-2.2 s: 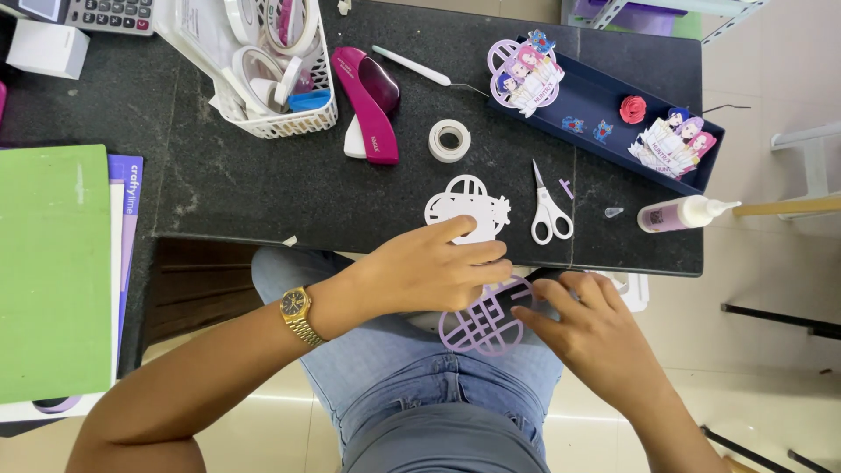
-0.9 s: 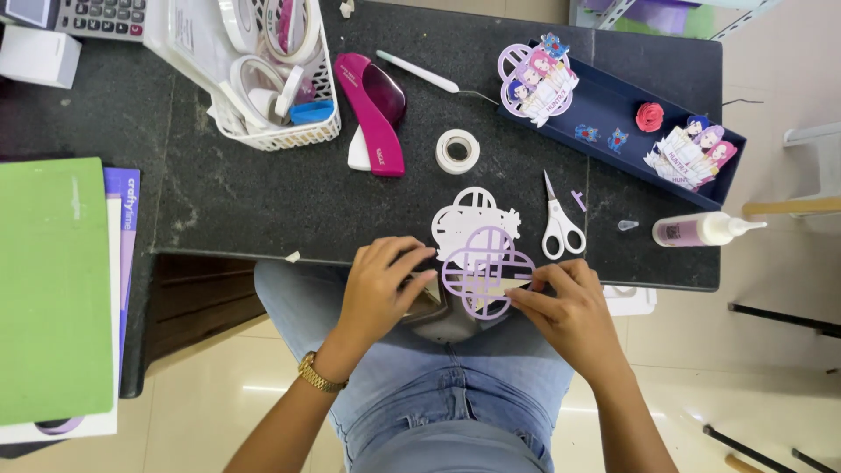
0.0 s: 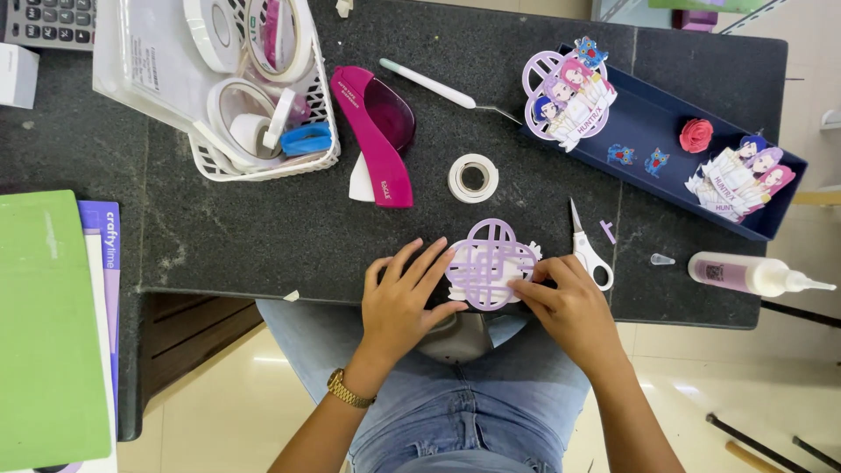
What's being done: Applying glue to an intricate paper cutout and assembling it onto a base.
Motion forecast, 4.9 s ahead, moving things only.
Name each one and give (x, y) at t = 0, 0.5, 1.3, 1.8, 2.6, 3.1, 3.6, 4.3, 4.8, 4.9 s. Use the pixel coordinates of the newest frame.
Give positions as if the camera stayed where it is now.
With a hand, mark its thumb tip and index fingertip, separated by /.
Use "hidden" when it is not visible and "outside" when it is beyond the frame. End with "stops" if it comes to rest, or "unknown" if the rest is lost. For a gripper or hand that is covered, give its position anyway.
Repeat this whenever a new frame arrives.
purple lattice paper cutout: (490, 265) (490, 266) (489, 265) (488, 267) (488, 264) (489, 264) (490, 263) (490, 269) (495, 300) (490, 313)
white paper base cutout: (493, 264) (493, 264) (493, 264) (493, 264) (493, 264) (493, 264) (493, 264) (493, 271) (497, 303) (493, 317)
left hand: (469, 302)/(453, 251) (469, 298)/(453, 249) (468, 297)/(457, 251) (468, 295)/(459, 256) (468, 293)/(459, 253) (468, 293)/(458, 253) (468, 292)/(458, 253) (468, 303)/(458, 263) (450, 316)/(451, 288) (445, 305)/(448, 282)
right hand: (520, 290)/(516, 287) (517, 290)/(513, 284) (516, 289)/(513, 285) (515, 292)/(511, 286) (514, 302)/(515, 282) (512, 299)/(521, 279) (513, 300)/(522, 278) (515, 336)/(516, 327) (501, 335)/(493, 339) (499, 349)/(491, 352)

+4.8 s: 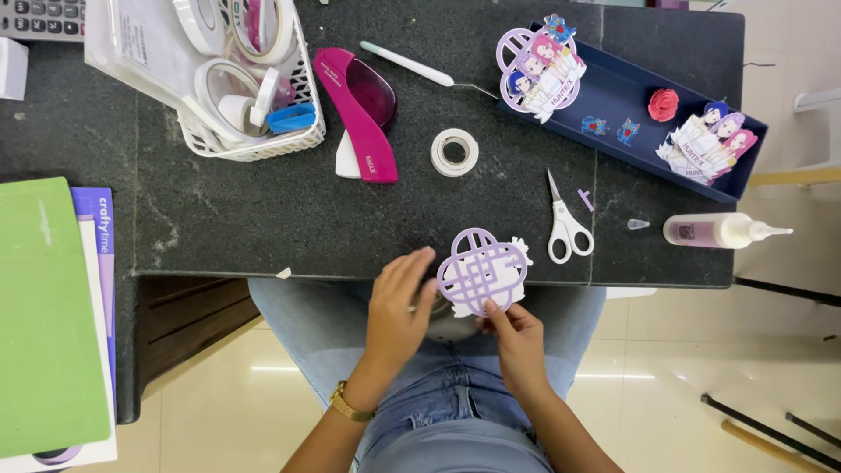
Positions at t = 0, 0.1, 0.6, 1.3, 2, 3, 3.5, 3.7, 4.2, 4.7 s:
purple lattice paper cutout: (481, 272) (476, 284) (496, 358) (506, 388) (505, 397) (510, 371) (510, 365) (509, 366) (498, 340) (511, 348)
white paper base cutout: (484, 276) (480, 288) (500, 363) (511, 394) (509, 404) (514, 376) (514, 371) (514, 371) (506, 345) (515, 352)
left hand: (436, 282)/(436, 256) (431, 271)/(433, 252) (468, 338)/(473, 336) (481, 363)/(481, 370) (506, 357)/(507, 362) (506, 379)/(505, 311) (503, 383)/(486, 288) (504, 385)/(488, 292) (492, 363)/(464, 272) (505, 378)/(475, 275)
right hand: (488, 305)/(481, 310) (486, 318)/(479, 321) (549, 341)/(541, 321) (544, 362)/(541, 363) (542, 370)/(538, 368) (525, 359)/(525, 357) (541, 361)/(537, 339) (561, 350)/(555, 359) (594, 335)/(577, 322) (551, 338)/(541, 327)

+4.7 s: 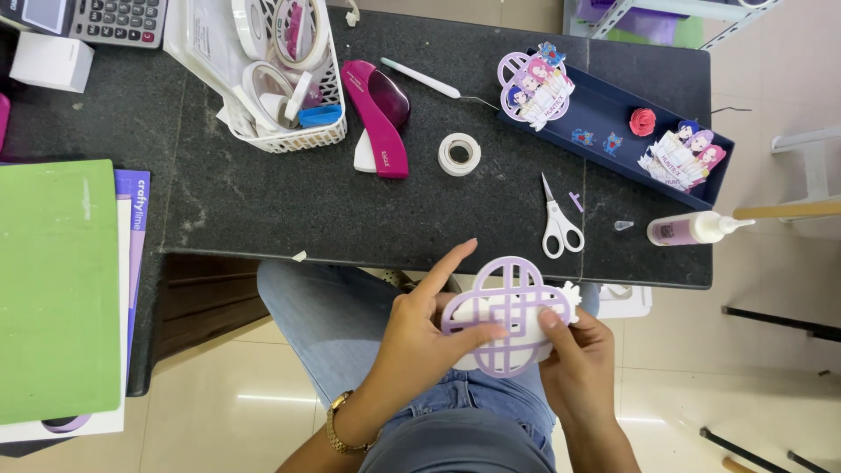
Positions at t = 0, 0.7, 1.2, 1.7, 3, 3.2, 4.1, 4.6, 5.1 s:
purple lattice paper cutout: (507, 317) (517, 301) (518, 307) (523, 308) (452, 234) stops
white paper base cutout: (511, 321) (520, 306) (519, 312) (524, 313) (458, 237) (452, 230) stops
left hand: (502, 329)/(477, 242) (487, 318)/(446, 232) (479, 312)/(452, 238) (474, 302)/(478, 318) (433, 260)/(407, 224) (448, 242)/(430, 203) (506, 253)/(499, 197) (521, 255)/(505, 196) (439, 233)/(432, 186)
right hand: (544, 314)/(535, 305) (515, 337)/(514, 317) (515, 338)/(515, 320) (521, 339)/(521, 318) (479, 274)/(474, 274) (500, 292)/(493, 288) (550, 278)/(537, 296) (573, 285)/(558, 299) (574, 265)/(561, 294)

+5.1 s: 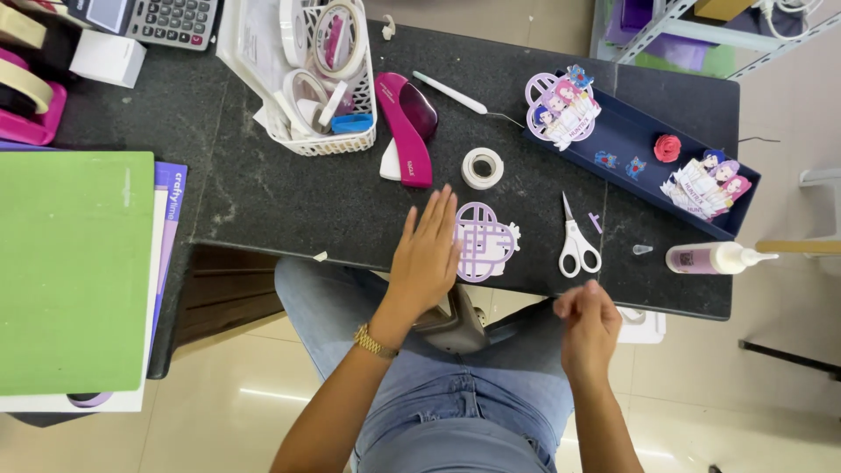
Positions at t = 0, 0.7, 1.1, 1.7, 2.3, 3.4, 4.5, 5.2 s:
purple lattice paper cutout: (474, 242) (474, 242) (474, 242) (474, 242) (474, 242) (500, 317) (522, 336) (521, 319)
white paper base cutout: (481, 244) (481, 244) (481, 244) (481, 244) (481, 244) (510, 319) (531, 339) (535, 320)
left hand: (461, 241)/(458, 195) (429, 250)/(417, 197) (452, 241)/(445, 192) (505, 261)/(495, 206) (473, 273)/(455, 214) (440, 287)/(437, 249) (477, 308)/(460, 250) (503, 333)/(456, 248)
right hand: (593, 283)/(579, 310) (442, 253)/(443, 205) (466, 252)/(462, 201) (540, 255)/(540, 206) (474, 281)/(498, 230) (508, 320)/(506, 318) (559, 326)/(558, 326) (533, 334)/(534, 322)

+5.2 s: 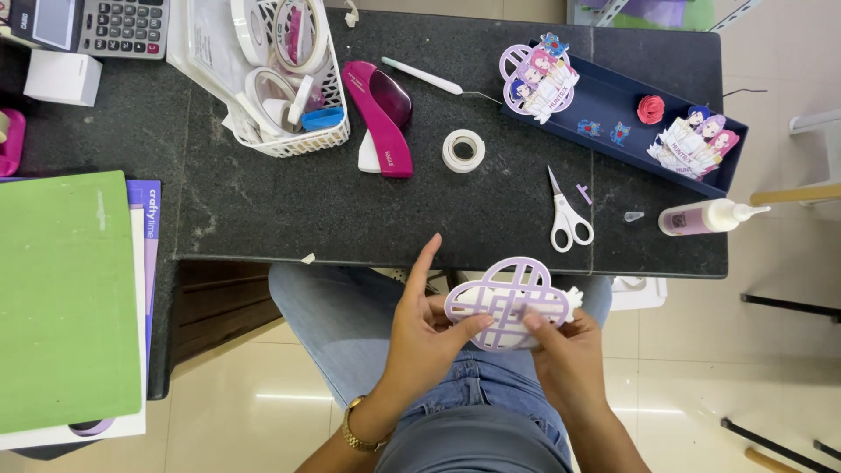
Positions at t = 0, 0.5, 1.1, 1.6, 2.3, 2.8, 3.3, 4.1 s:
purple lattice paper cutout: (509, 304) (510, 294) (508, 287) (502, 268) (503, 284) (507, 297) (495, 302) (491, 316)
white paper base cutout: (513, 307) (513, 299) (510, 292) (504, 276) (506, 289) (511, 302) (499, 307) (495, 323)
left hand: (491, 320)/(437, 238) (496, 321)/(453, 245) (489, 321)/(438, 243) (493, 325)/(438, 239) (477, 311)/(436, 239) (476, 312)/(440, 240) (470, 301)/(435, 234) (472, 300)/(448, 245)
right hand: (526, 316)/(526, 303) (509, 321)/(509, 300) (504, 321)/(501, 306) (501, 325)/(500, 320) (519, 317)/(513, 296) (540, 301)/(526, 303) (551, 296)/(531, 300) (524, 299)/(519, 292)

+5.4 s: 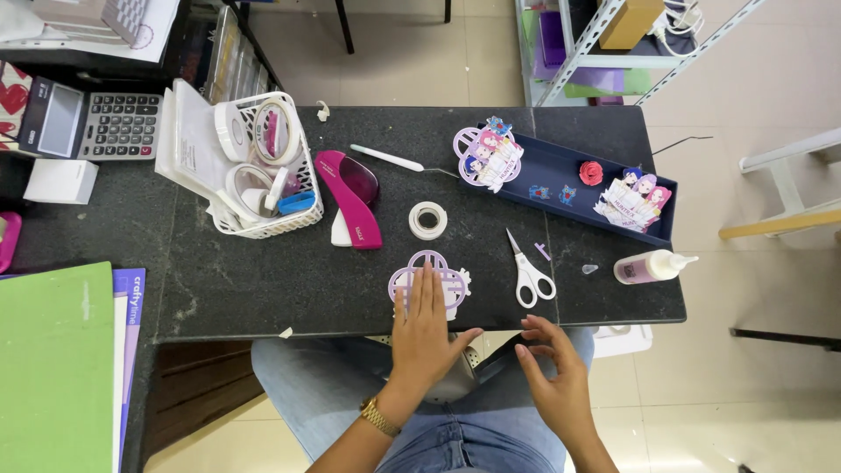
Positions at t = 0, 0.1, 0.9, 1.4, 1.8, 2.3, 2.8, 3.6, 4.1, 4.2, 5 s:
small purple paper strip: (541, 250) (541, 250) (544, 250) (541, 255) (495, 308) (491, 319) (474, 301) (463, 304) (462, 294) stops
left hand: (484, 331)/(436, 272) (478, 336)/(433, 277) (412, 347)/(376, 307) (414, 350)/(401, 314) (436, 347)/(427, 314) (437, 325)/(421, 289) (437, 312)/(418, 280) (434, 308)/(428, 282) (457, 313)/(456, 292) stops
right hand: (521, 347)/(527, 320) (524, 348)/(529, 322) (543, 250)/(545, 250) (543, 257)/(544, 255) (499, 308)/(496, 295) (495, 317)/(496, 309) (477, 309)/(480, 302) (479, 311)/(473, 301) (447, 342)/(469, 309) (445, 342)/(468, 309) (460, 342)/(465, 316)

